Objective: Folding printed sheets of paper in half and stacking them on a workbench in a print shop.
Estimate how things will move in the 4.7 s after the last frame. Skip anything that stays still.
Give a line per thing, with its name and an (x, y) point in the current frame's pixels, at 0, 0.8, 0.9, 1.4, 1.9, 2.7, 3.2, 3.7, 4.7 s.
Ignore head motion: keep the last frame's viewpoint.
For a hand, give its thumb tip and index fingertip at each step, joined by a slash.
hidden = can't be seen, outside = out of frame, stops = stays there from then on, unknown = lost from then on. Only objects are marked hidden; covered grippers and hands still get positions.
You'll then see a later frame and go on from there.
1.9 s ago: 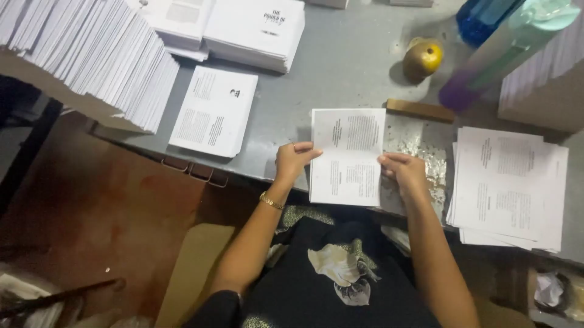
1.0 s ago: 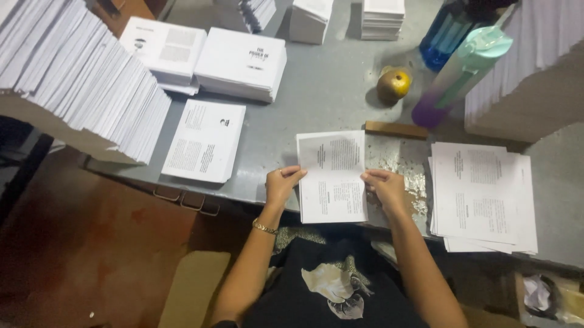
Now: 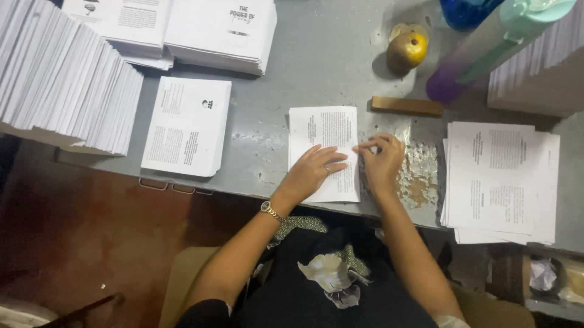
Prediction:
wooden creasing block: (407, 107) (395, 106) (380, 142) (393, 185) (385, 103) stops
folded printed sheets: (323, 153) (323, 156) (320, 156) (321, 157) (323, 157) (336, 194) hidden hidden hidden
left hand: (331, 170)/(346, 167) (334, 173)/(333, 143) (333, 173)/(329, 140) (332, 174)/(328, 138) (333, 174)/(330, 137) (301, 146)/(305, 137) (261, 150)/(267, 144) (187, 152)/(139, 156) (348, 206)/(340, 177)
right hand: (356, 149)/(363, 148) (384, 116)/(388, 99) (362, 149)/(360, 133) (376, 193)/(359, 182) (367, 102)/(361, 84) (358, 233)/(330, 212) unknown

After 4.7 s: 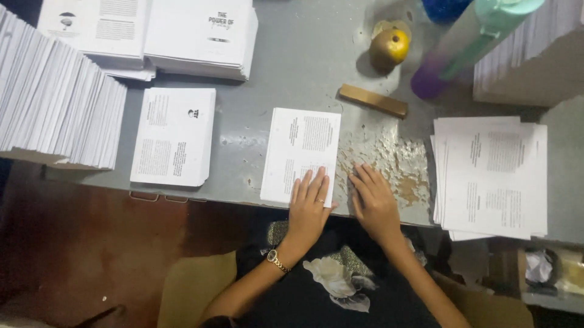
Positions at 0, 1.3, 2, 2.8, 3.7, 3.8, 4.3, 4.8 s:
folded printed sheets: (301, 157) (307, 171) (305, 170) (311, 172) (312, 171) (312, 173) (308, 167) (309, 162)
left hand: (339, 205)/(329, 177) (173, 161)/(138, 163) (322, 202)/(332, 190) (361, 229)/(348, 197) (163, 168)/(127, 166) (152, 168)/(128, 166) (325, 203)/(328, 190) (329, 204)/(331, 188)
right hand: (353, 190)/(349, 175) (335, 216)/(331, 187) (332, 219)/(335, 187) (334, 231)/(342, 174) (334, 224)/(331, 187) (334, 224)/(331, 187) (330, 221)/(357, 167) (330, 218)/(370, 167)

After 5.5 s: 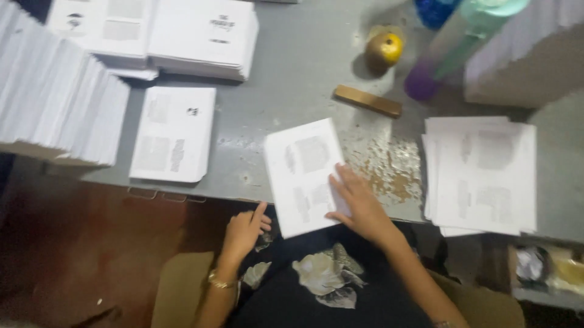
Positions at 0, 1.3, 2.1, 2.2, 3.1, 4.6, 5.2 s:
folded printed sheets: (308, 178) (497, 181) hidden hidden hidden hidden hidden
stack of folded printed sheets: (480, 175) (460, 179) (375, 195) (382, 183) (378, 193) (450, 178) (450, 178)
left hand: (267, 202)/(271, 219) (357, 228)/(366, 234) (363, 226)/(359, 208) (360, 213)/(355, 187) (353, 206)/(340, 176) (177, 156)/(134, 154) (173, 156)/(131, 152)
right hand: (326, 218)/(328, 178) (478, 164)/(525, 151) (410, 209)/(413, 190) (408, 201)/(413, 187) (411, 222)/(481, 182) unknown

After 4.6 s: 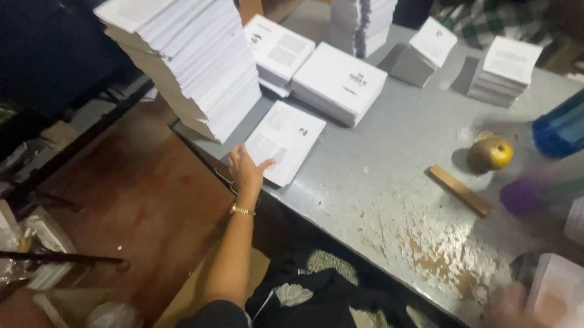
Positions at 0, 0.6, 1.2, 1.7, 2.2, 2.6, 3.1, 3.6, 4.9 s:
left hand: (274, 162)/(244, 145) (271, 161)/(246, 143) (265, 152)/(257, 144) (382, 280)/(383, 251) (279, 161)/(265, 146) (271, 163)/(237, 149) (309, 189)/(322, 175) (369, 251)/(380, 243) (268, 163)/(242, 146)

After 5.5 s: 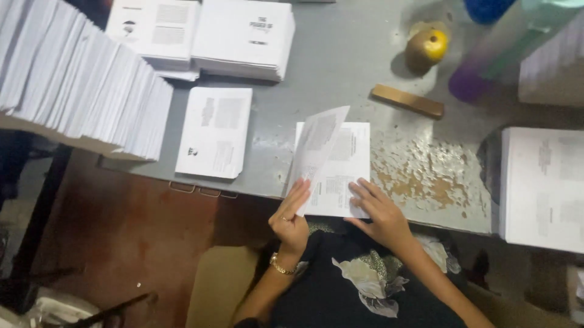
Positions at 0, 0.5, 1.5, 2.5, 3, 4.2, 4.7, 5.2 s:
folded printed sheets: (334, 169) (330, 164) (330, 162) (330, 163) (328, 189) outside (558, 181) hidden
left hand: (304, 195)/(314, 191) (333, 205)/(348, 198) (322, 197)/(324, 196) (245, 152)/(216, 140) (287, 194)/(293, 216) unknown
right hand: (344, 215)/(350, 201) (346, 213)/(352, 199) (346, 213)/(354, 189) (342, 218)/(348, 193) (369, 225)/(346, 211) outside (555, 186)/outside (377, 183)/(380, 167)

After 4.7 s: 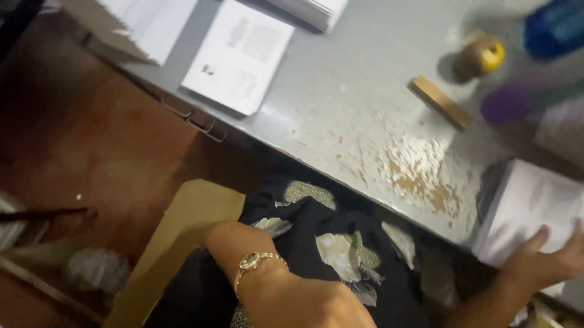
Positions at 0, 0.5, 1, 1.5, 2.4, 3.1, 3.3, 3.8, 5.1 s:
folded printed sheet: hidden hidden hidden hidden (244, 59) (340, 142) (338, 145) (349, 146) (372, 156)
stack of printed sheets with small illustration: (238, 56) (238, 56) (238, 56) (235, 60) (244, 71) stops
right hand: (540, 223)/(570, 219) (390, 171)/(401, 157) (387, 172)/(396, 160) (390, 174)/(395, 164) (393, 174)/(395, 162) (392, 176)/(403, 160) (393, 174)/(402, 159) (393, 174)/(398, 161) (406, 180)/(425, 169)

